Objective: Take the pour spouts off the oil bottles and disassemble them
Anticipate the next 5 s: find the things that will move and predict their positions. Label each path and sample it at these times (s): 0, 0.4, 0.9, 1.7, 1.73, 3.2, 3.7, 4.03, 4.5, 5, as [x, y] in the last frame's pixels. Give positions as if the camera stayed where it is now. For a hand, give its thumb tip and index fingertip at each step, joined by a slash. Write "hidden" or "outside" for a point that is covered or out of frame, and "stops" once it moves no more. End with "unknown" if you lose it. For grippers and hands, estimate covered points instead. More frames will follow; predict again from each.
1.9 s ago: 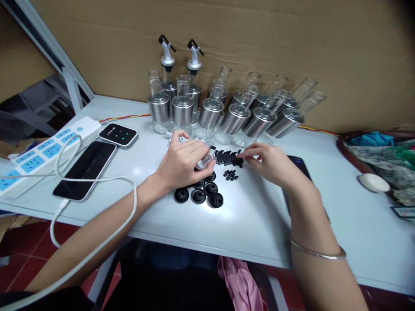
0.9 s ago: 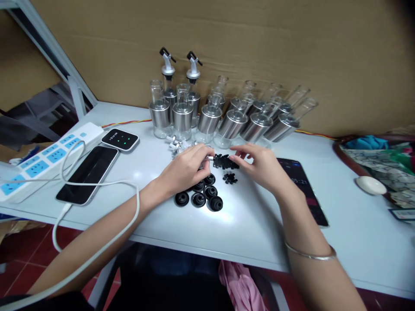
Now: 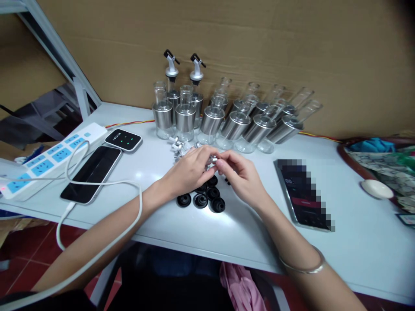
silver pour spout body: [211, 162] [214, 167] [217, 166] [210, 160] [210, 160] [211, 160] [212, 161] [217, 162] [221, 157] [216, 160]
small black spout cap: hidden hidden hidden [238, 168] [238, 168] [232, 177] hidden hidden hidden hidden
left hand: [215, 165]/[219, 159] [218, 171]/[226, 159] [219, 170]/[230, 156] [213, 162]/[224, 147] [213, 162]/[224, 147] [214, 163]/[222, 149] [217, 161]/[216, 159] [218, 163]/[217, 162] [216, 163]/[213, 165] [220, 169]/[227, 154]
right hand: [216, 161]/[215, 167] [218, 161]/[216, 173] [223, 156]/[226, 178] [239, 167]/[240, 171] [239, 168]/[239, 171] [232, 174]/[235, 178] [229, 156]/[226, 159] [219, 158]/[209, 154] [230, 151]/[223, 160] [219, 162]/[221, 157]

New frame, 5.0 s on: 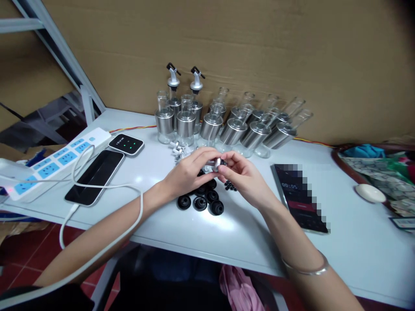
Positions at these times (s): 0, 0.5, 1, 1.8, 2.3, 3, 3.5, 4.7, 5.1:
silver pour spout body: [215, 163] [212, 165] [208, 169] [214, 172] [213, 169] [210, 166] [207, 167] [207, 160] [204, 159]
black rubber spout stopper: [222, 163] [221, 165] [214, 167] [221, 173] [220, 170] [216, 171] [214, 171] [214, 164] [209, 165]
left hand: [218, 172]/[224, 159] [219, 175]/[221, 157] [214, 174]/[220, 160] [213, 163]/[198, 179] [215, 158]/[199, 176] [210, 161]/[195, 173] [210, 158]/[188, 169] [206, 154]/[190, 167] [203, 150]/[186, 165]
right hand: [218, 165]/[219, 161] [219, 163]/[216, 160] [212, 167]/[212, 163] [221, 165]/[229, 184] [224, 166]/[226, 181] [216, 168]/[218, 179] [213, 176]/[210, 174] [214, 167]/[216, 164] [212, 172]/[212, 171]

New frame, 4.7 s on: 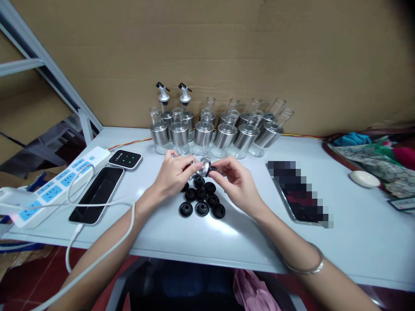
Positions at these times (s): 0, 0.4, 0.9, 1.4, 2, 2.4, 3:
silver pour spout body: [203, 167] [200, 165] [203, 168] [193, 158] [192, 162] [189, 163] [184, 161]
black rubber spout stopper: [210, 169] [206, 171] [210, 171] [218, 162] [216, 167] [203, 181] [209, 191]
left hand: [201, 161]/[188, 175] [198, 158]/[184, 174] [199, 161]/[189, 178] [189, 157]/[189, 157] [190, 160]/[191, 161] [190, 162]/[192, 163] [186, 158]/[188, 160]
right hand: [210, 173]/[212, 169] [209, 178]/[209, 176] [217, 175]/[211, 178] [227, 169]/[220, 170] [218, 169]/[219, 167] [208, 185]/[202, 182] [218, 191]/[206, 189]

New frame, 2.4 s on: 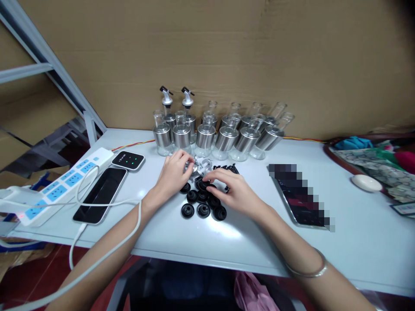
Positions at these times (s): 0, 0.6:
black rubber spout stopper: [205, 183] [210, 192]
right hand: [209, 187]/[204, 183] [219, 193]/[207, 191]

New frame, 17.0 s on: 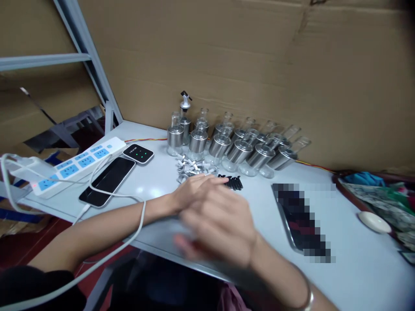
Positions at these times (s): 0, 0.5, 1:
silver pour spout with black lever: [214, 181] [215, 185] [212, 192]
right hand: [186, 226]/[194, 208] [207, 188]/[213, 180] [218, 191]/[214, 187]

